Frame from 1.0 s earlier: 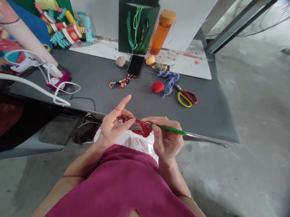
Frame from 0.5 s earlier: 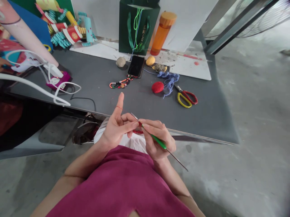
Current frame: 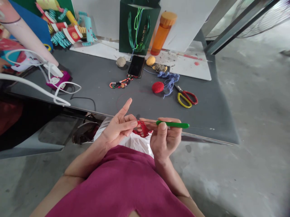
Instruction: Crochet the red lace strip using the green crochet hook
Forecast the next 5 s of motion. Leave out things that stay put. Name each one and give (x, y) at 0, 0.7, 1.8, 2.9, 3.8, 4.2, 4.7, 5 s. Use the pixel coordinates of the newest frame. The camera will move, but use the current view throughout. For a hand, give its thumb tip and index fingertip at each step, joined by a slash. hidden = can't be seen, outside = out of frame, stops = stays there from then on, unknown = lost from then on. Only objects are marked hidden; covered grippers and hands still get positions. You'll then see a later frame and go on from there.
green crochet hook: (173, 125) (160, 131) (161, 123) (156, 119) (157, 118) (156, 118) (152, 129) (155, 124)
left hand: (139, 122)/(131, 98) (141, 123)/(131, 93) (141, 124)/(138, 99) (141, 126)/(142, 107) (139, 121)/(138, 103) (141, 122)/(140, 102) (142, 120)/(136, 99) (141, 122)/(140, 104)
right hand: (159, 122)/(158, 121) (144, 126)/(145, 124) (149, 122)/(149, 121) (150, 117)/(146, 119) (146, 118)/(146, 117) (146, 117)/(145, 117) (140, 123)/(141, 120) (144, 121)/(144, 121)

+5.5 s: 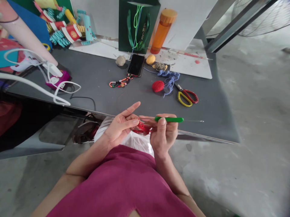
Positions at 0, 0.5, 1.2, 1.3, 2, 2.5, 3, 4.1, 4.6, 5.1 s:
green crochet hook: (169, 119) (161, 119) (157, 125) (161, 123) (160, 119) (151, 130) (168, 120) (165, 122) (160, 118) (158, 125)
right hand: (160, 117)/(156, 118) (152, 117)/(150, 118) (146, 121)/(145, 121) (150, 120)/(148, 120) (153, 117)/(148, 118) (140, 124)/(141, 122) (160, 118)/(156, 118) (154, 120)/(152, 119) (151, 117)/(148, 117) (148, 122)/(146, 120)

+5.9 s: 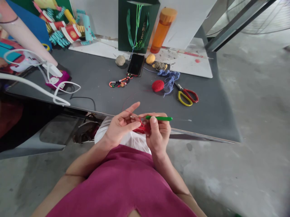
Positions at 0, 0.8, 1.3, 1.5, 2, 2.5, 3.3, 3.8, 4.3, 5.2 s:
green crochet hook: (159, 118) (160, 116) (169, 116) (171, 119) (150, 134) (168, 118) (149, 131) (167, 122) (159, 118) (167, 121)
left hand: (141, 123)/(140, 104) (142, 123)/(141, 103) (139, 121)/(138, 104) (138, 121)/(137, 103) (139, 121)/(136, 101) (136, 122)/(140, 106) (139, 121)/(137, 103) (139, 122)/(140, 105) (141, 125)/(144, 110) (138, 123)/(139, 105)
right hand: (149, 117)/(147, 117) (153, 114)/(151, 115) (162, 116)/(157, 117) (161, 119)/(158, 119) (140, 128)/(138, 124) (160, 118)/(156, 118) (140, 126)/(140, 124) (158, 120)/(154, 120) (153, 117)/(149, 118) (158, 120)/(153, 120)

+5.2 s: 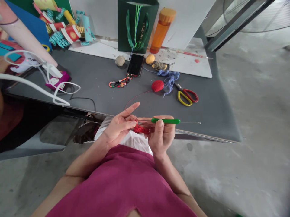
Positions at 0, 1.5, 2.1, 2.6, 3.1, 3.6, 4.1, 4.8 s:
green crochet hook: (166, 121) (152, 129) (165, 116) (167, 117) (168, 118) (166, 125) (166, 125) (164, 117)
red lace strip: (141, 128) (139, 128) (145, 126) stops
left hand: (138, 123)/(139, 105) (141, 121)/(129, 95) (139, 120)/(138, 102) (138, 117)/(135, 103) (137, 122)/(135, 102) (136, 119)/(132, 100) (136, 118)/(131, 100) (138, 119)/(135, 100)
right hand: (158, 120)/(153, 120) (142, 122)/(144, 121) (156, 115)/(155, 117) (157, 116)/(156, 119) (157, 116)/(156, 119) (150, 123)/(151, 121) (150, 123)/(151, 121) (153, 114)/(152, 117)

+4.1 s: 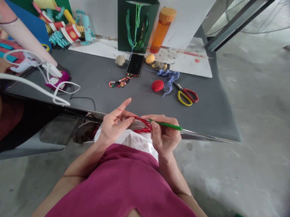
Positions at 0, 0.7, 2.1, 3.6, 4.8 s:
green crochet hook: (166, 125) (164, 117) (167, 115) (171, 117) (171, 118)
left hand: (136, 118)/(131, 99) (138, 118)/(135, 100) (141, 122)/(137, 98) (137, 119)/(136, 99) (137, 120)/(135, 99)
right hand: (150, 122)/(150, 120) (153, 114)/(152, 117) (157, 113)/(157, 116) (159, 114)/(159, 118) (159, 116)/(158, 119)

